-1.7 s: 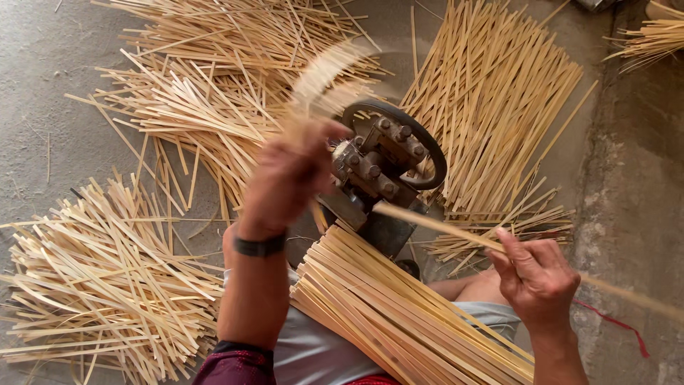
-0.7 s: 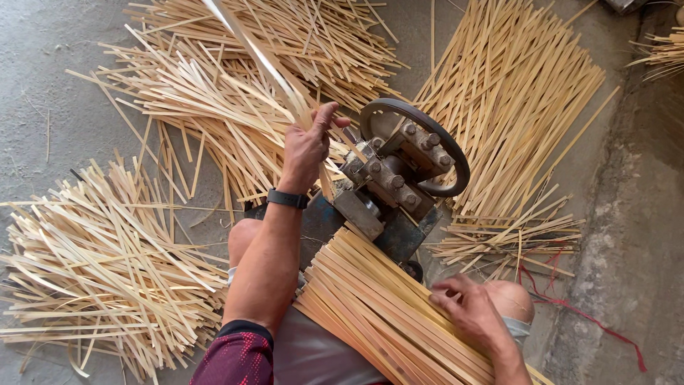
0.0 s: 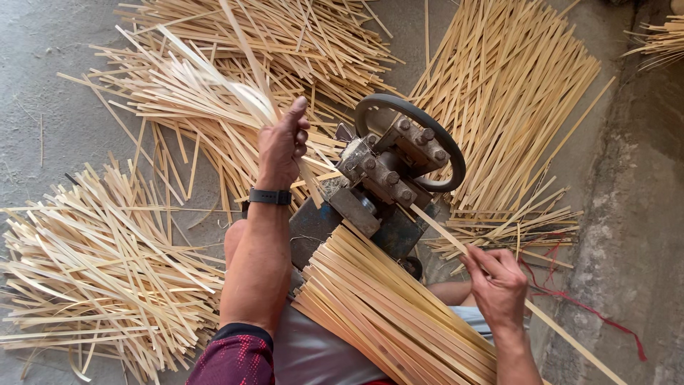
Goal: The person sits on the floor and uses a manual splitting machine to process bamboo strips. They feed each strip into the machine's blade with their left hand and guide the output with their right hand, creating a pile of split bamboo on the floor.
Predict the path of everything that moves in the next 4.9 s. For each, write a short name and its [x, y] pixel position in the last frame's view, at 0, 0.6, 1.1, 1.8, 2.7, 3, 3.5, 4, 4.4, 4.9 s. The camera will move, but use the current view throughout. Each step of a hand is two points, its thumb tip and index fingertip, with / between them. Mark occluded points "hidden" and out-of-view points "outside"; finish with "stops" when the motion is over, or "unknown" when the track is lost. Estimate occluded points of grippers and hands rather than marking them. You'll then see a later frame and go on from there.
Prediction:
bunch of thin pale bamboo strips: [244, 94] [277, 83] [221, 93] [253, 84] [209, 65] [208, 100] [101, 195] [62, 312] hidden hidden
flat bamboo strip: [513, 292] [296, 88] hidden hidden hidden hidden hidden hidden hidden hidden
flat bamboo strip: hidden hidden hidden [518, 297] [276, 95] [321, 162] [547, 160] [480, 235] [475, 261] [424, 219]
left hand: [300, 105]/[301, 119] [322, 105]/[332, 107] [261, 89]/[281, 97] [299, 97]/[309, 119] [257, 78]/[271, 75] [309, 149]/[327, 140] [117, 227]/[147, 215] [93, 311]/[93, 315] [362, 259]/[374, 246] [365, 190]/[366, 177]
right hand: [463, 257]/[469, 242] [441, 308]/[441, 301] [438, 302]/[437, 291] [504, 286]/[506, 275] [454, 269]/[454, 258] [418, 247]/[422, 217] [535, 255]/[516, 253] [521, 299]/[522, 290] [528, 311]/[531, 303] [453, 250]/[458, 241]

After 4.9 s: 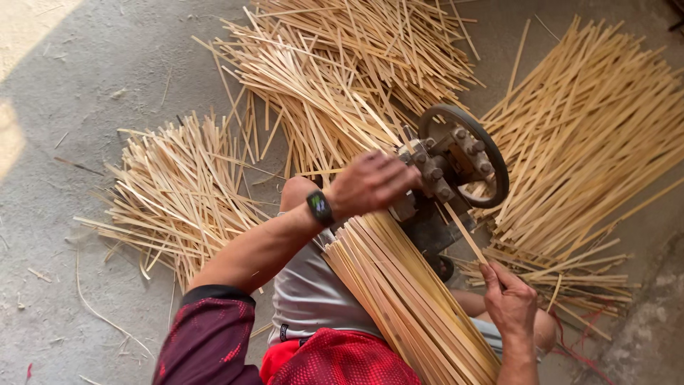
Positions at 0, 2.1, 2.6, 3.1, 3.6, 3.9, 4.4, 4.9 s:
few thin split bamboo strips: hidden [299, 121] [338, 102] [303, 65] [256, 115] [175, 180] hidden hidden
flat bamboo strip: hidden hidden hidden hidden hidden hidden [499, 329] [526, 336]
left hand: [413, 180]/[418, 168] [314, 138]/[312, 136] [332, 132]/[327, 137] [304, 87]/[316, 90] [266, 126]/[272, 129] [206, 193]/[196, 205] [296, 156]/[293, 149] [375, 140]/[375, 135]

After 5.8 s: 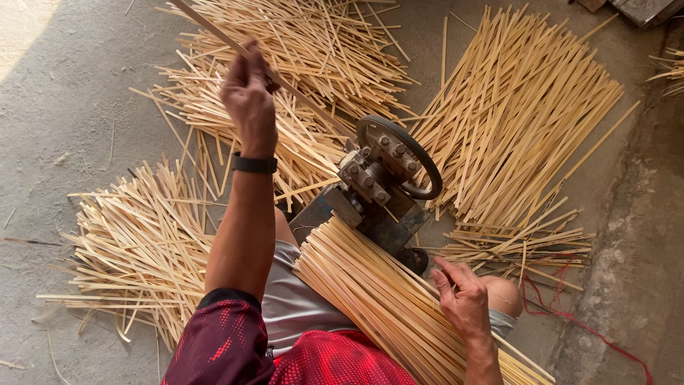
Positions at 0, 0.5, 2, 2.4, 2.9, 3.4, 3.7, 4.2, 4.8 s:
flat bamboo strip: [262, 70] [496, 183] [244, 70] [284, 104] [287, 89] [319, 59] [443, 103] [251, 100] [266, 113]
flat bamboo strip: hidden hidden [487, 312] [488, 295] [310, 114] [353, 145] [453, 155] [473, 294] [312, 139]
left hand: [261, 55]/[268, 49] [467, 293]/[470, 291] [272, 89]/[286, 89] [312, 128]/[316, 133] [326, 125]/[331, 124] [327, 96]/[345, 98] [426, 206]/[434, 200] [300, 129]/[308, 136] [309, 146]/[312, 151]
right hand: [434, 275]/[435, 261] [475, 243]/[475, 226] [467, 301]/[466, 296] [459, 274]/[465, 265] [437, 266]/[441, 257] [430, 259]/[437, 233] [463, 257]/[456, 249] [514, 331]/[516, 337] [426, 285]/[426, 278]

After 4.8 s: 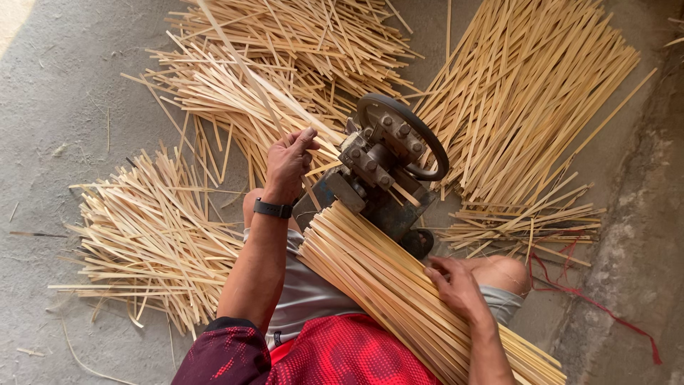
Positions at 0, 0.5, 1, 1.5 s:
flat bamboo strip: [262, 96] [252, 96] [296, 80] [261, 59]
flat bamboo strip: hidden [502, 287] [431, 222] [285, 80]
left hand: [309, 131]/[313, 136] [306, 131]/[309, 136] [335, 119]/[338, 123] [296, 89]/[305, 92]
right hand: [433, 270]/[432, 263] [488, 278]/[488, 275] [457, 249]/[460, 247] [424, 287]/[425, 280]

